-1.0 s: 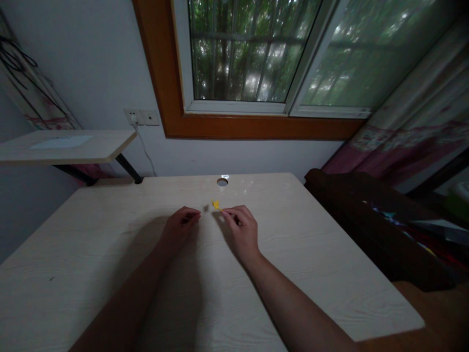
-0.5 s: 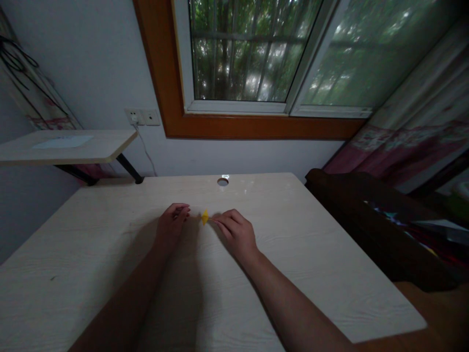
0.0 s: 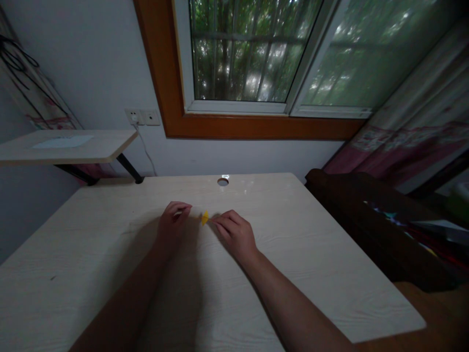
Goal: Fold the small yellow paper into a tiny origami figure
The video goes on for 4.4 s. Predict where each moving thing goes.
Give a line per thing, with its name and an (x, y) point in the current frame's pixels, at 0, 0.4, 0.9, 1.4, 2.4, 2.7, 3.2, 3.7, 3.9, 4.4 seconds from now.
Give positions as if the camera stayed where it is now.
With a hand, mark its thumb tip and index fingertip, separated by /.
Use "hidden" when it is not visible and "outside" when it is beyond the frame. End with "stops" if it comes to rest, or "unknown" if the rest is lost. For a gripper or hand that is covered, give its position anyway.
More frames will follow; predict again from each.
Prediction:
small yellow origami figure: (205, 217) (205, 218) (206, 221) (207, 223) (216, 217) (226, 210) (250, 208) (276, 216) (277, 217) (279, 219)
left hand: (189, 208)/(191, 209) (201, 220)/(205, 218) (203, 221)/(205, 221) (205, 223)/(208, 223) (190, 210)/(194, 211) (189, 210)/(193, 212) (188, 211)/(192, 212) (186, 210)/(190, 212) (184, 210)/(188, 211) (196, 226)/(199, 209)
right hand: (216, 224)/(211, 221) (215, 224)/(211, 221) (216, 223)/(211, 221) (213, 226)/(209, 224) (223, 218)/(221, 217) (233, 214)/(229, 212) (256, 212)/(254, 212) (278, 219)/(281, 218) (273, 224)/(279, 222) (247, 256)/(243, 231)

